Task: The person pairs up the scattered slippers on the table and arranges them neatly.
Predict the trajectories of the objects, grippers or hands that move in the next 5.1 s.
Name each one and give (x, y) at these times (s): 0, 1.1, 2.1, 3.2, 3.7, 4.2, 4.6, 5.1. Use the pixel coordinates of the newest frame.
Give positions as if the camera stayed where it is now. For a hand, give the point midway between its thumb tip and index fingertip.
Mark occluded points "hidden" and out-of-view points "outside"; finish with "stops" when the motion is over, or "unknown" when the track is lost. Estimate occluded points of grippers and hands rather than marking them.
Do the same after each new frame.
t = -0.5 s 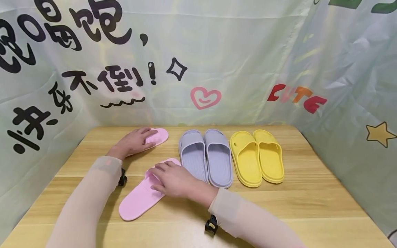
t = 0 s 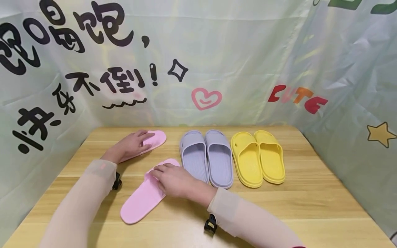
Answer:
pink slipper: (141, 146) (134, 150) (133, 151) (131, 150) (127, 150) (128, 150) (129, 154) (130, 155)
pink slipper: (150, 191) (159, 193) (158, 194) (162, 193) (163, 181) (164, 173) (166, 167) (165, 162)
left hand: (155, 140) (147, 141) (146, 142) (144, 141) (139, 140) (141, 140) stops
right hand: (156, 178) (152, 182) (148, 184) (147, 184) (149, 173) (152, 163) (155, 157) (156, 151)

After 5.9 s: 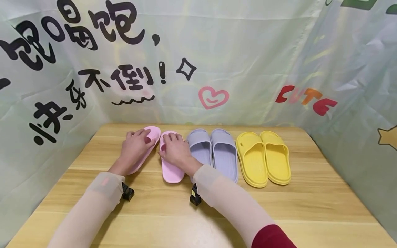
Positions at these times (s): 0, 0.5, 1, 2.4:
pink slipper: (143, 149) (145, 151) (146, 153) (148, 157)

